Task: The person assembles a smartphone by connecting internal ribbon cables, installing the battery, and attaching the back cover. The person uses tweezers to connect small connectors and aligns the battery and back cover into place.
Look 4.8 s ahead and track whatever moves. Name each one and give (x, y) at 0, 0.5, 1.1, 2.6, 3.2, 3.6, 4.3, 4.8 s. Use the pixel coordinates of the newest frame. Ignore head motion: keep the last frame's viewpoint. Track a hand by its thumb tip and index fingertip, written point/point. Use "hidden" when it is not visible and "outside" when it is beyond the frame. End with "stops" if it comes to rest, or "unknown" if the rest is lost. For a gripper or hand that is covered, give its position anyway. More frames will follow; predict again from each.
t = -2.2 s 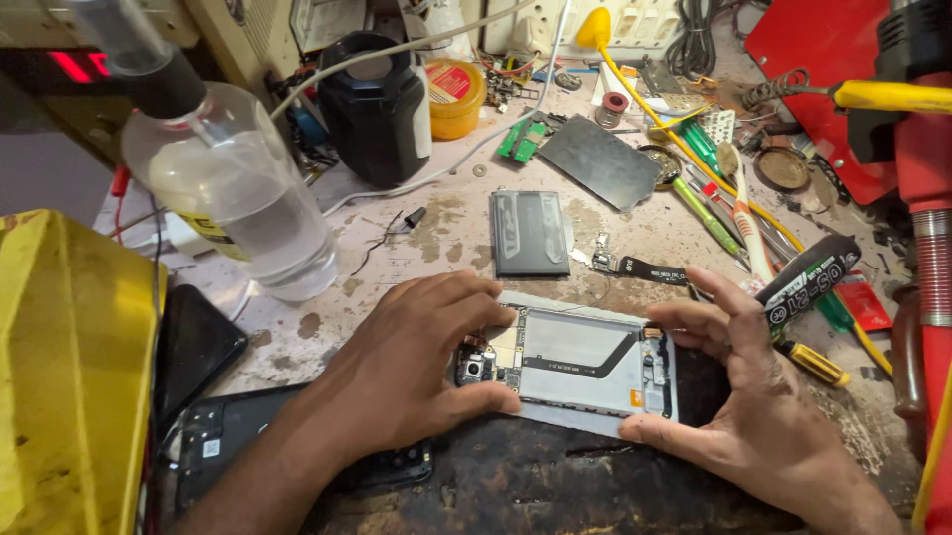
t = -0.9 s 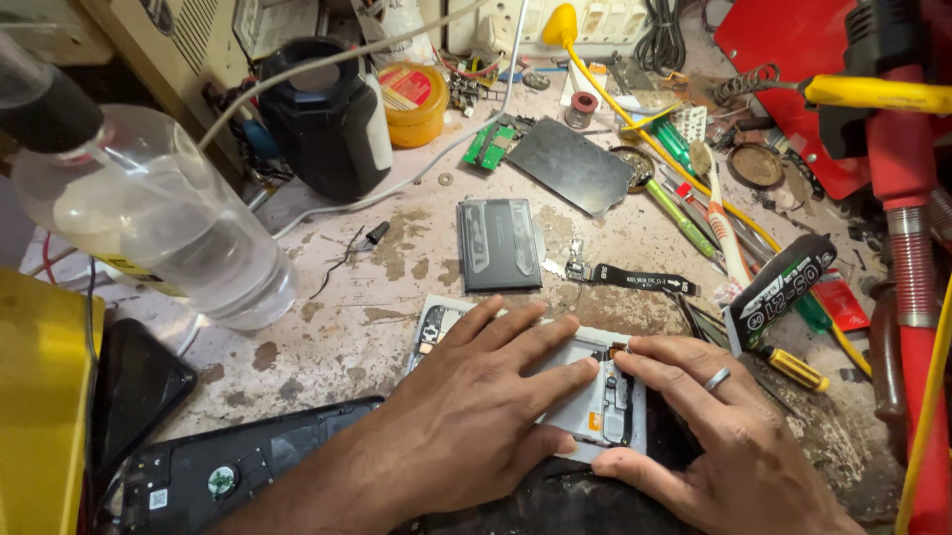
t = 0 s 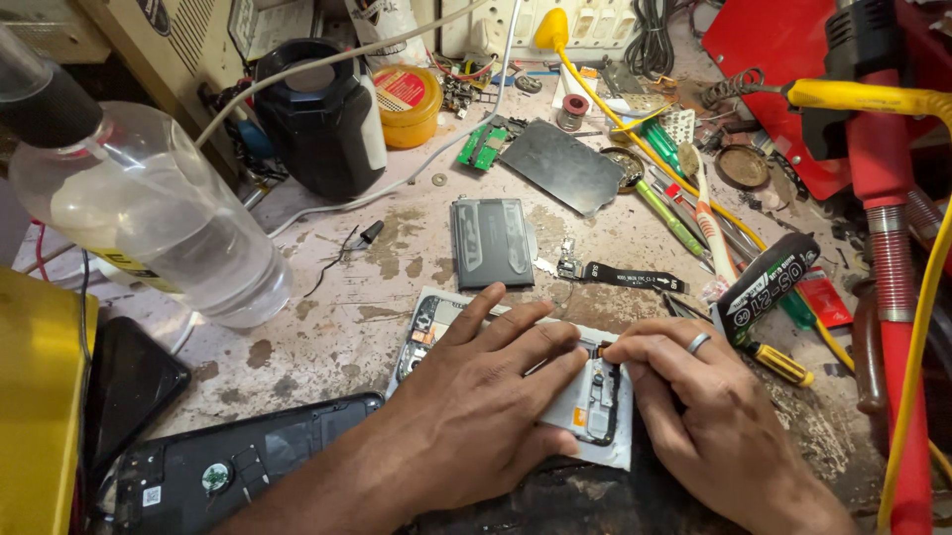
open smartphone chassis: (509, 369) (497, 364) (498, 366) (496, 351) (499, 341) (507, 326) (503, 319) (503, 317)
white foam sheet: (513, 383) (498, 385) (498, 383) (494, 384) (488, 376) stops
left hand: (570, 451)/(573, 355) (564, 452)/(574, 357) (570, 455)/(576, 358) (565, 473)/(566, 361) (555, 464)/(574, 363) (530, 435)/(563, 360) (533, 433)/(550, 353) (535, 431)/(554, 362)
right hand: (636, 375)/(616, 351) (621, 378)/(606, 351) (617, 369)/(611, 343) (612, 371)/(594, 348) (607, 368)/(595, 354) (602, 369)/(588, 354) (598, 375)/(587, 357) (592, 374)/(585, 351)

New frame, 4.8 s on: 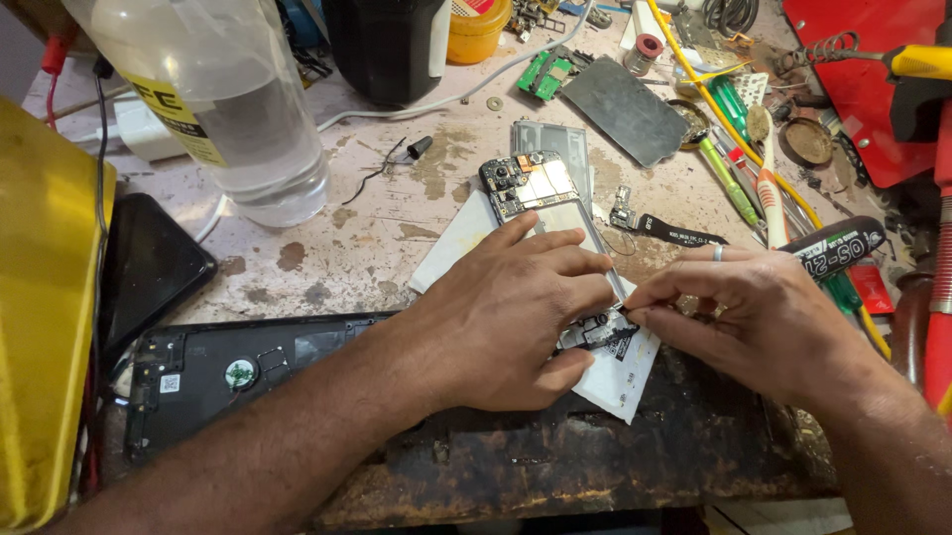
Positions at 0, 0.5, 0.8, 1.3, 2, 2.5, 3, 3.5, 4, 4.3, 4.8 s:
left hand: (580, 366)/(608, 302) (574, 369)/(612, 308) (577, 369)/(611, 311) (588, 367)/(616, 312) (580, 363)/(636, 311) (586, 364)/(622, 289) (580, 364)/(615, 303) (589, 367)/(618, 297) (589, 371)/(616, 307) stops
right hand: (638, 321)/(633, 299) (664, 341)/(651, 319) (659, 343)/(646, 315) (665, 353)/(651, 320) (655, 336)/(649, 311) (656, 346)/(650, 317) (655, 343)/(652, 315) (669, 350)/(650, 313) (660, 346)/(645, 314) (673, 354)/(647, 310) (679, 344)/(659, 315)

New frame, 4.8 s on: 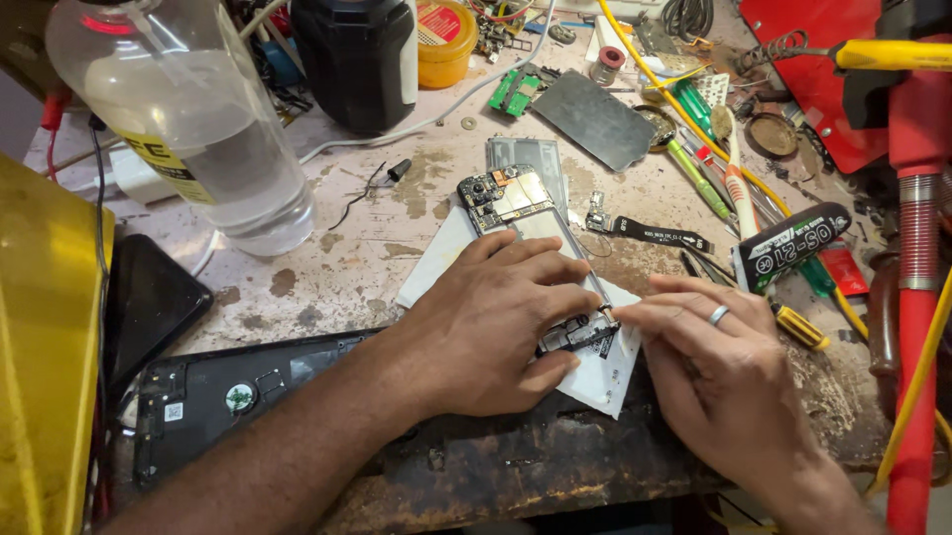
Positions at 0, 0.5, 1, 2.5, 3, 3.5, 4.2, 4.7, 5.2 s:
open smartphone chassis: (538, 257) (533, 260) (535, 258) (520, 282) (512, 292) (512, 302) stops
white foam sheet: (521, 309) (521, 309) (521, 309) (521, 309) (523, 325) (524, 344) stops
left hand: (570, 372)/(592, 305) (567, 370)/(587, 303) (569, 371)/(589, 303) (573, 388)/(615, 249) (594, 421)/(615, 251) (581, 436)/(601, 287) (582, 436)/(607, 274) (585, 436)/(619, 277) (581, 437)/(622, 273)
right hand: (650, 335)/(628, 309) (635, 340)/(614, 309) (646, 354)/(619, 316) (644, 284)/(631, 261) (636, 281)/(620, 261) (635, 320)/(627, 287) (631, 334)/(621, 294) (640, 329)/(633, 301) (635, 335)/(620, 304)

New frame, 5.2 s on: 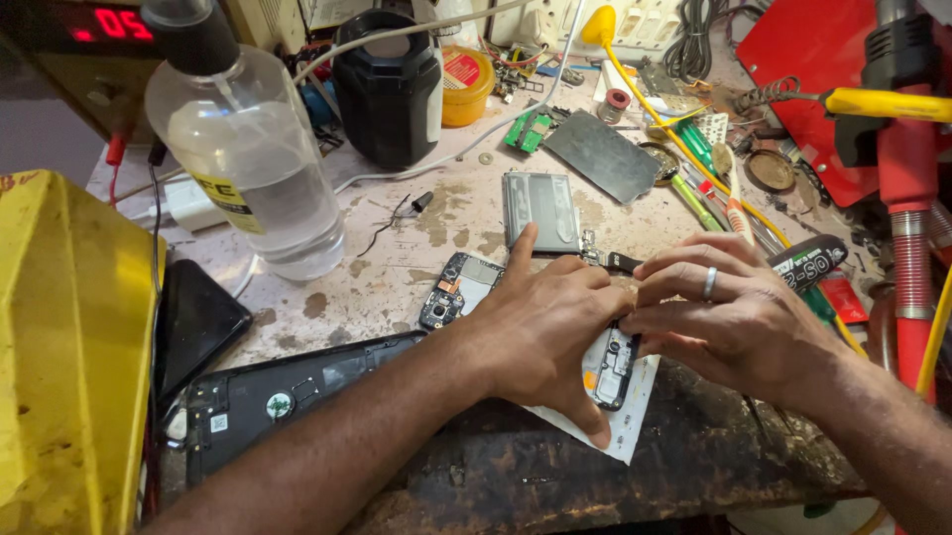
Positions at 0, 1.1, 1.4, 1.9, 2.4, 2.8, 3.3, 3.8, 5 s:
open smartphone chassis: (530, 330) (528, 333) (526, 332) (531, 334) (531, 336) (533, 330) (545, 336) (556, 345) (556, 345)
black ribbon cable with small circuit board: (623, 262) (623, 262) (623, 262) (623, 262) (623, 262) (623, 262) (623, 262) (623, 262) (671, 286)
white foam sheet: (538, 366) (538, 366) (538, 366) (538, 366) (538, 366) (541, 364) (542, 345) stops
left hand: (596, 455)/(631, 298) (595, 456)/(621, 305) (595, 455)/(624, 308) (600, 459)/(633, 306) (598, 459)/(630, 306) (597, 460)/(639, 303) (605, 477)/(649, 311) (623, 415)/(632, 259) (586, 274)/(624, 231)
right hand: (645, 356)/(630, 327) (647, 356)/(629, 332) (644, 358)/(627, 332) (650, 362)/(633, 334) (651, 363)/(633, 332) (683, 342)/(677, 294) (624, 444)/(716, 325) (637, 437)/(695, 334) (691, 292)/(681, 276)

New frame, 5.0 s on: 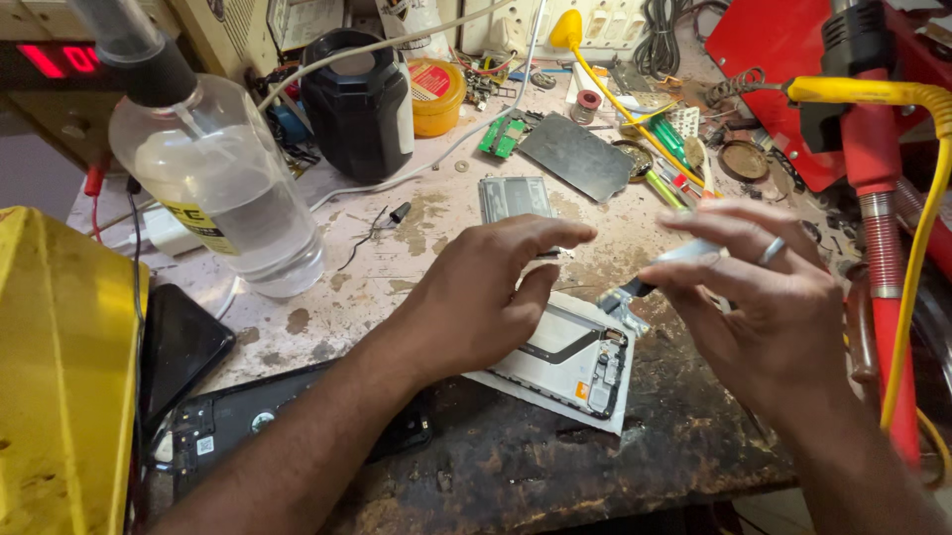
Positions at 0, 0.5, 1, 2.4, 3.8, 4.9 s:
black ribbon cable with small circuit board: (649, 278) (642, 276) (594, 263) (560, 322) (553, 326) (557, 333)
left hand: (557, 271)/(592, 227) (610, 327)/(599, 205) (611, 296)/(615, 265) (565, 327)/(575, 282) (573, 335)/(582, 287) (572, 343)/(588, 288)
right hand: (661, 283)/(650, 268) (642, 318)/(635, 305) (650, 342)/(644, 303) (628, 385)/(628, 349) (629, 398)/(627, 353) (625, 434)/(622, 364)

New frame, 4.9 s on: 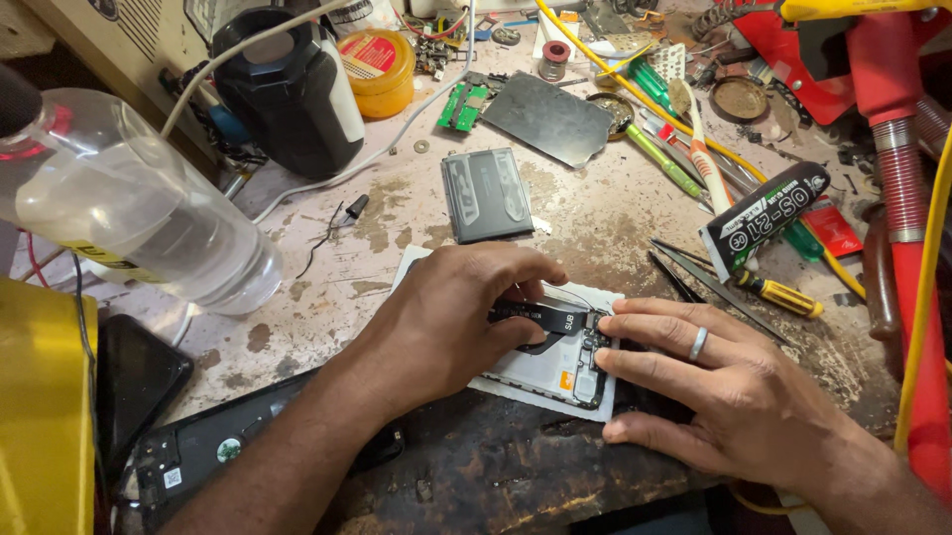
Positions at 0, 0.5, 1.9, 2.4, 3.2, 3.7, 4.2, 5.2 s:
black ribbon cable with small circuit board: (544, 317) (549, 319) (545, 324) (560, 324) (522, 321) (531, 323) (539, 323) (571, 325)
left hand: (545, 339)/(557, 276) (534, 340)/(546, 313) (564, 361)/(568, 317) (579, 451)/(583, 365) (461, 303)/(493, 285) (467, 307)/(499, 293) (496, 309)/(518, 299) (549, 328)/(568, 316)
right hand: (609, 433)/(600, 358) (608, 429)/(607, 355) (604, 424)/(604, 357) (635, 330)/(617, 299) (572, 335)/(573, 251) (580, 423)/(638, 270) (578, 423)/(645, 262) (574, 418)/(634, 265)

